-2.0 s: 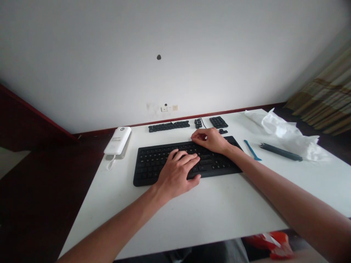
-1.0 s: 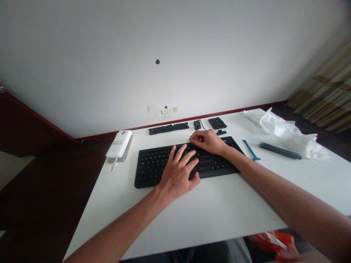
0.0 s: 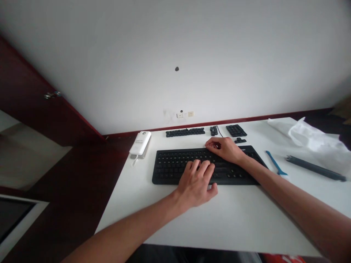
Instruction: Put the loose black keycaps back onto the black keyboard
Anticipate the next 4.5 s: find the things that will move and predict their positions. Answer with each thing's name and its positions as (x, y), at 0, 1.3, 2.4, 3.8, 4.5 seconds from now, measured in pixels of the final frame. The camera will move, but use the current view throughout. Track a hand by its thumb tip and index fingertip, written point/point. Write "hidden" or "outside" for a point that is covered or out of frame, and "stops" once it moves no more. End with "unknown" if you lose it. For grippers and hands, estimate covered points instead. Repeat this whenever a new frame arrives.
left hand: (216, 184)/(215, 166) (175, 187)/(174, 165) (180, 202)/(176, 178) (178, 178)/(175, 164) (177, 178)/(175, 165)
right hand: (207, 147)/(206, 147) (208, 146)/(205, 148) (210, 143)/(210, 147) (215, 137)/(213, 130) (213, 137)/(212, 135)

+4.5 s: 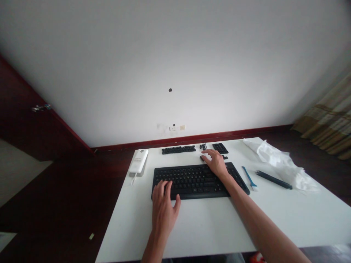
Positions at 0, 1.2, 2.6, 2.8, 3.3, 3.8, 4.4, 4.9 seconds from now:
black keycap: (202, 158) (222, 179) (216, 179) (216, 179) (216, 178) (216, 179) hidden hidden
left hand: (175, 195)/(173, 182) (161, 167)/(163, 165) (165, 160)/(167, 162) stops
right hand: (203, 156)/(202, 154) (222, 179)/(221, 178) (215, 179)/(215, 177) (215, 179)/(215, 179) (215, 180)/(214, 180) (215, 181)/(214, 181) (217, 183)/(216, 173) (215, 183)/(215, 175)

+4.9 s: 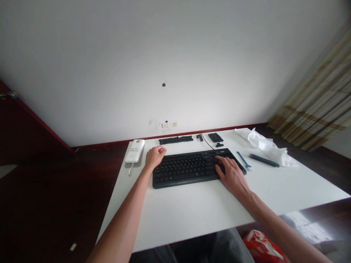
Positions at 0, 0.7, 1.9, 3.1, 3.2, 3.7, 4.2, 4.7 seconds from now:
black keycap: (198, 137) (198, 137) (198, 137) (201, 150) stops
black keycap: (197, 135) (197, 135) (198, 135) hidden hidden (198, 144) (200, 145) (212, 147)
right hand: (217, 165)/(215, 159) (214, 148)/(213, 141) (199, 138)/(194, 135) (199, 151)/(203, 150) (199, 151)/(201, 150) (197, 147)/(198, 149) (201, 146)/(200, 148) (215, 147)/(212, 147)

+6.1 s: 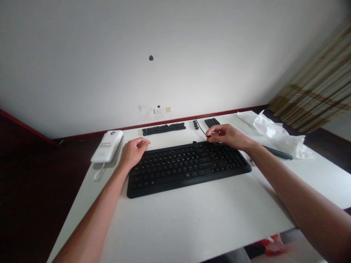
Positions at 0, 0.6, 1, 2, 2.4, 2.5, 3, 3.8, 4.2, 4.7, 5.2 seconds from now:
black keycap: (195, 142) (195, 142) (195, 142) (195, 142) (195, 142) (195, 142) (195, 142) (195, 142) (200, 137) (205, 134) (206, 137)
black keycap: (209, 137) (208, 140) (208, 143) (207, 145) (207, 145) (207, 146) (206, 147) hidden hidden hidden hidden
right hand: (208, 140)/(207, 137) (209, 142)/(206, 139) (208, 145)/(207, 143) (208, 145)/(206, 144) (209, 145)/(206, 145) (209, 145)/(206, 145) (209, 144)/(209, 151) (200, 141)/(194, 143) (198, 137)/(200, 137) (206, 131)/(202, 133) (207, 133)/(203, 135)

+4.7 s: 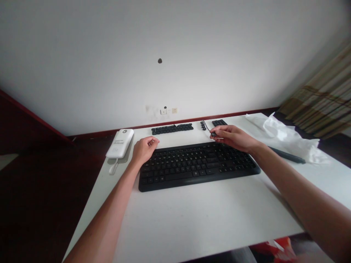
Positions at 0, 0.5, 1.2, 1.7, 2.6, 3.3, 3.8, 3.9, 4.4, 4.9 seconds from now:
black keycap: (213, 134) (215, 137) (214, 138) (215, 142) (217, 148) (216, 149) (216, 149) (217, 149) hidden hidden
right hand: (214, 132)/(210, 133) (216, 133)/(212, 135) (213, 142)/(210, 137) (218, 144)/(213, 141) (220, 149)/(216, 149) (218, 149)/(216, 149) (218, 150)/(217, 149) (218, 151)/(217, 149) (218, 153)/(217, 149) (218, 151)/(216, 144)

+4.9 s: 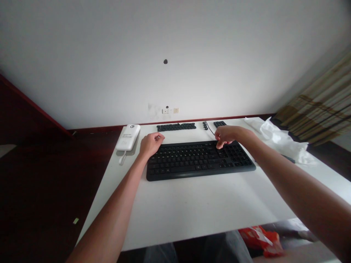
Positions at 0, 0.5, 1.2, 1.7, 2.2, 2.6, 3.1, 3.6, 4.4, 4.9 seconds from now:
right hand: (219, 149)/(218, 143) (219, 149)/(216, 145) (205, 117)/(202, 117) (203, 119)/(201, 122) stops

